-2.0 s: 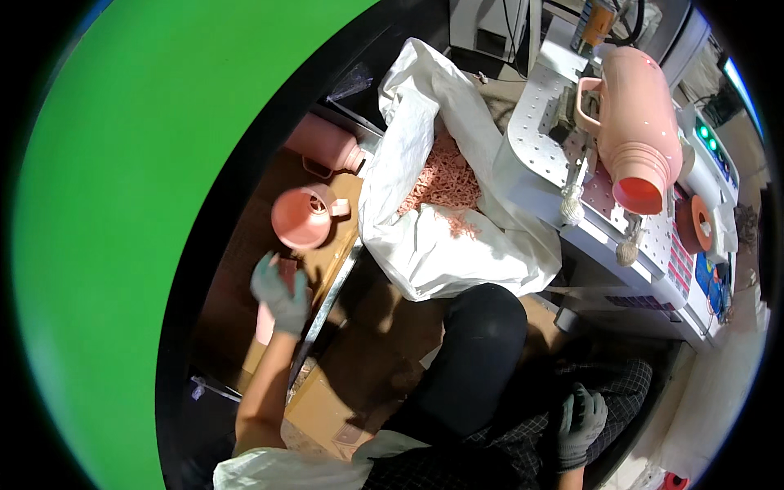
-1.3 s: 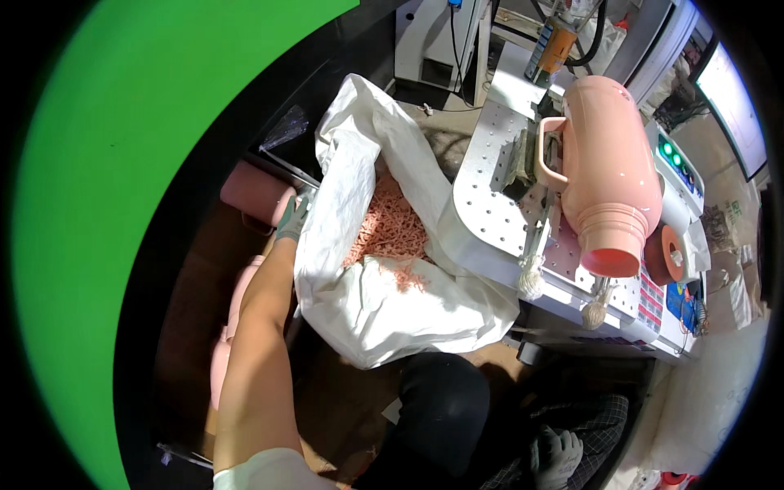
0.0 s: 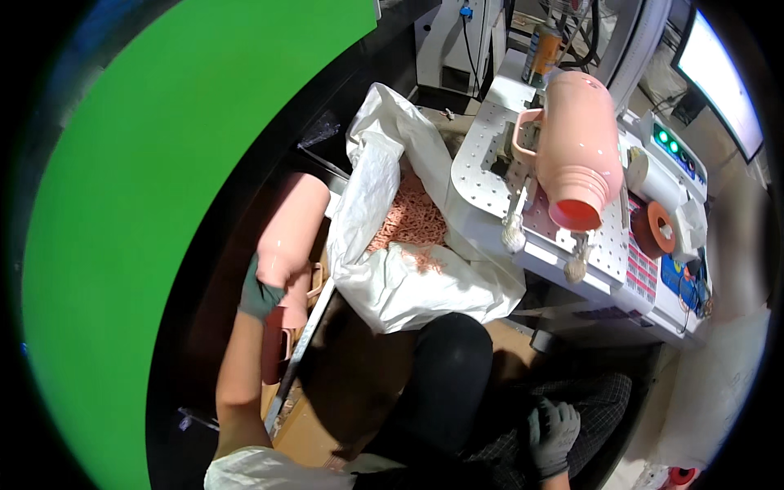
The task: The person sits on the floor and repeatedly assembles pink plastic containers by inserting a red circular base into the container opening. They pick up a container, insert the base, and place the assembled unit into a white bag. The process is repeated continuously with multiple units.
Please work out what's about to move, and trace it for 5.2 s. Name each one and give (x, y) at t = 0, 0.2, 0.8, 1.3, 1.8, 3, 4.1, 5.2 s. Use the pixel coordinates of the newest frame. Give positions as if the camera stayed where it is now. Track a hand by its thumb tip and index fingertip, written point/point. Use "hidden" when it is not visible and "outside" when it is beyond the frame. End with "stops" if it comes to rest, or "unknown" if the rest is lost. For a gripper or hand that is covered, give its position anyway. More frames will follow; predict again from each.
pink plastic container with handle: (292, 228) (316, 297) (573, 471) (590, 472) (579, 468) (586, 484) (562, 489) (557, 477)
left hand: (264, 246)/(284, 251) (286, 316)/(312, 298) (470, 477)/(491, 442) (597, 437)/(614, 415) (604, 417)/(608, 400) outside/(582, 474) (504, 486)/(550, 452) (540, 455)/(594, 393)
right hand: (534, 414)/(545, 402) (534, 405)/(539, 394) (581, 460)/(582, 435) (554, 471)/(561, 458) (551, 462)/(556, 448) outside/(541, 488) (581, 437)/(582, 431) (636, 451)/(629, 442)

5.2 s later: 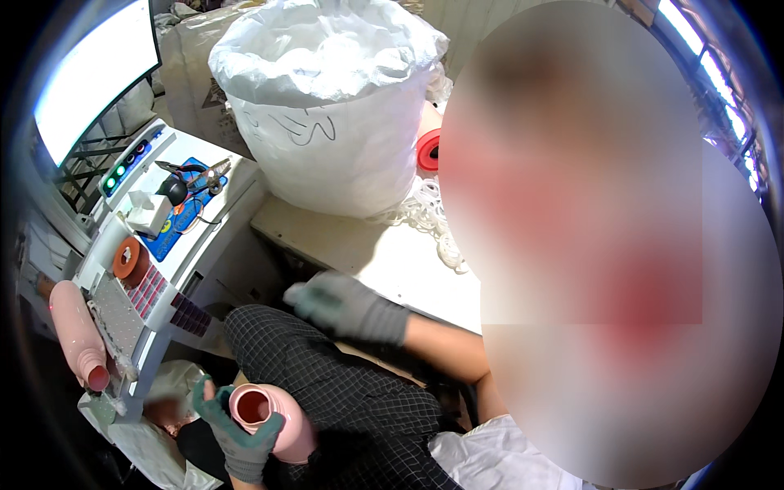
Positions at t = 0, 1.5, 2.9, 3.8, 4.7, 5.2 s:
pink plastic container with handle: (274, 421) (257, 456) (295, 331) (290, 323) (284, 336) (259, 280)
small red and grey sticker: hidden hidden hidden (179, 324) (245, 335) (224, 234)
left hand: (272, 418)/(203, 380) (251, 409)/(233, 399) (195, 342)/(181, 332) (186, 326)/(179, 323) (242, 335)/(247, 343) (124, 389)/(110, 379)
right hand: (301, 303)/(305, 299) (271, 436)/(260, 422) (354, 371)/(359, 301) (342, 375)/(354, 302) (342, 382)/(339, 328) (317, 317)/(327, 254)

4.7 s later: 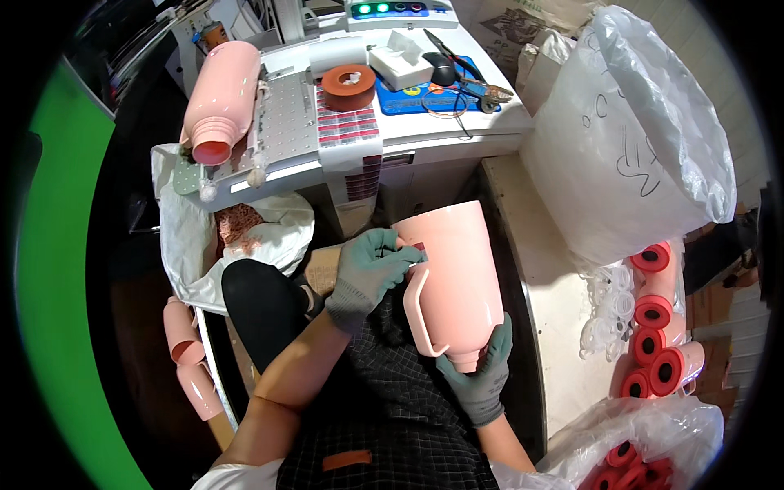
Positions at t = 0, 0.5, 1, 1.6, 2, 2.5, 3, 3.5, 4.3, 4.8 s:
pink plastic container with handle: (450, 284) (480, 223) (242, 110) (222, 92) (227, 99) stops
pink plastic container with handle: (222, 100) (222, 100) (269, 362) (265, 379) (312, 367) (335, 340) (363, 347) (347, 354) (348, 352) (338, 360)
small red and grey sticker: (416, 251) (489, 158) hidden hidden hidden hidden hidden hidden hidden hidden
left hand: (415, 250)/(410, 257) (228, 184)/(221, 163) (297, 375)/(286, 368) (286, 377)/(269, 343) (267, 341)/(270, 290) (305, 286)/(310, 252) (360, 303)/(384, 274) (328, 307)/(347, 267) (331, 309)/(347, 268) (313, 316)/(324, 279)
right hand: (442, 354)/(501, 322) (515, 309)/(549, 259) (270, 194)/(243, 131) (212, 175)/(205, 141) (457, 294)/(488, 262) (633, 468)/(626, 471) outside (610, 473)/(617, 474) (587, 483)/(594, 486) (634, 439)/(640, 448)

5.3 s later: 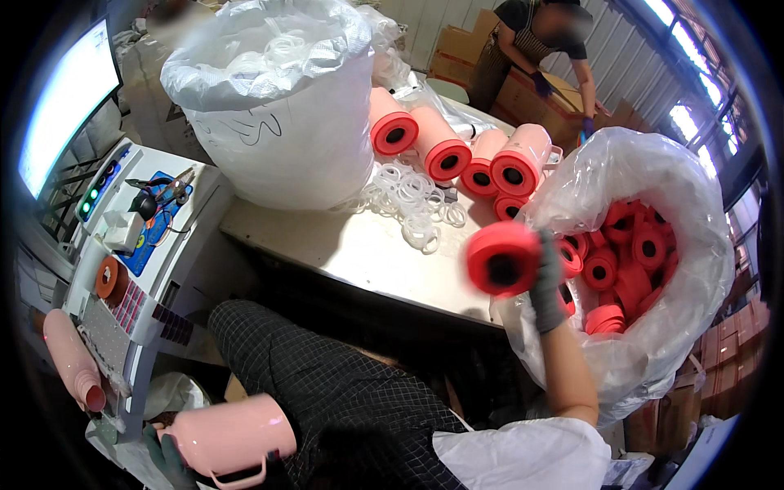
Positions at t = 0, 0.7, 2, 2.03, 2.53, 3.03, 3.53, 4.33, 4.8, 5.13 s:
pink plastic container with handle: (230, 437) (250, 404) (257, 405) (261, 405) (261, 358) (338, 286) hidden hidden (472, 131) (472, 131)
pink plastic container with handle: outside outside outside outside outside outside outside outside (234, 414) (255, 420)
red circular base: (503, 258) (231, 360) (273, 332) (277, 327) (314, 320) hidden hidden hidden (489, 136) (489, 136)
left hand: (160, 434)/(155, 420) (240, 442)/(232, 429) (229, 463)/(216, 452) (235, 460)/(222, 447) (184, 394)/(184, 373) (299, 437)/(218, 399) (234, 453)/(203, 455) outside outside (261, 477)/(255, 460)
right hand: (538, 242)/(527, 231) (284, 373)/(266, 339) (304, 332)/(292, 323) (305, 336)/(292, 325) (339, 340)/(334, 306) (415, 251)/(395, 240) (453, 134)/(452, 131) (216, 416)/(206, 412) (230, 357)/(217, 331) (237, 402)/(223, 369)

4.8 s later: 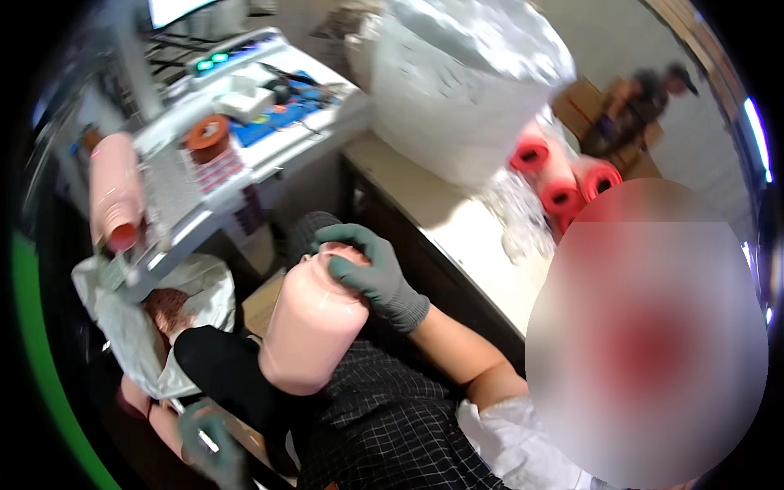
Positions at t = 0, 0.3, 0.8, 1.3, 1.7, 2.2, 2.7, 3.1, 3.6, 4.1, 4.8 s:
pink plastic container with handle: (314, 321) (325, 337) (326, 327) (317, 328) (279, 324) (259, 363) (279, 354) (280, 358) (290, 384) (285, 354) (303, 341)
pink plastic sprue piece: hidden (327, 300) (327, 296) (313, 306) (283, 328) (303, 341) (322, 353) hidden hidden hidden hidden
left hand: (206, 416)/(214, 408) (308, 397)/(306, 378) (389, 379)/(382, 341) (408, 387)/(398, 329) (313, 371)/(264, 327) (299, 366)/(285, 351) (349, 356)/(300, 309) (369, 351)/(343, 307) (333, 372)/(310, 359) (309, 369)/(269, 335) (302, 346)/(269, 303)
right hand: (331, 265)/(322, 236) (308, 312)/(304, 275) (309, 313)/(302, 274) (301, 338)/(299, 266) (287, 362)/(267, 297) (279, 364)/(259, 338) (351, 326)/(337, 318) (363, 362)/(361, 348) (310, 274)/(306, 279) (304, 292)/(301, 281) (515, 262)/(519, 266)

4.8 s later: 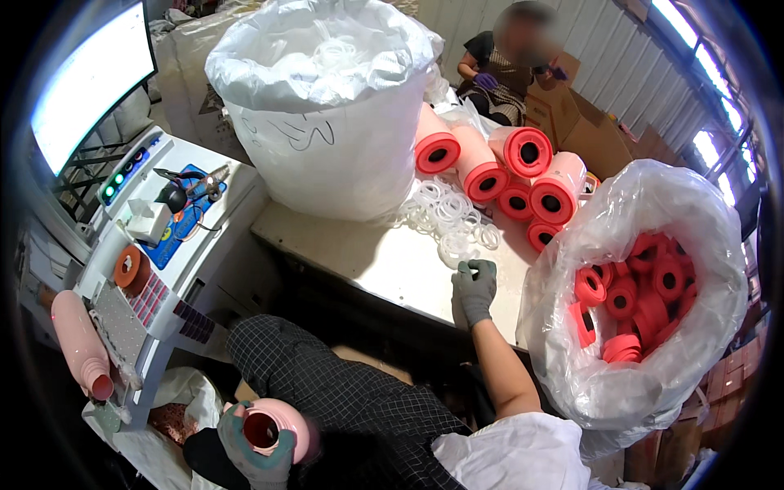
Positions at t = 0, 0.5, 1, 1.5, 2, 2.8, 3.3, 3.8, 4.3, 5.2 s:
pink plastic container with handle: (276, 431) (282, 437) (251, 429) (244, 413) (269, 443) (298, 413) (322, 301) (300, 328) (299, 331) (295, 347)
small red and grey sticker: hidden hidden hidden hidden hidden hidden hidden hidden (187, 340) (249, 354)
white plastic ring: (470, 267) (285, 433) (251, 415) (253, 411) (255, 407) hidden hidden hidden hidden hidden
left hand: (280, 433)/(234, 407) (301, 440)/(273, 427) (291, 442)/(274, 445) (265, 436)/(245, 423) (258, 428)/(246, 419) (289, 426)/(250, 401) (185, 357)/(176, 353) (201, 337)/(169, 332) (196, 334)/(186, 331) (238, 363)/(245, 358)
right hand: (462, 265)/(468, 266) (266, 402)/(256, 396) (292, 445)/(265, 433) (277, 453)/(265, 440) (281, 456)/(264, 432) (343, 414)/(334, 379) (386, 320)/(374, 297) (357, 374)/(360, 306) (356, 380)/(357, 312) (348, 396)/(342, 346)

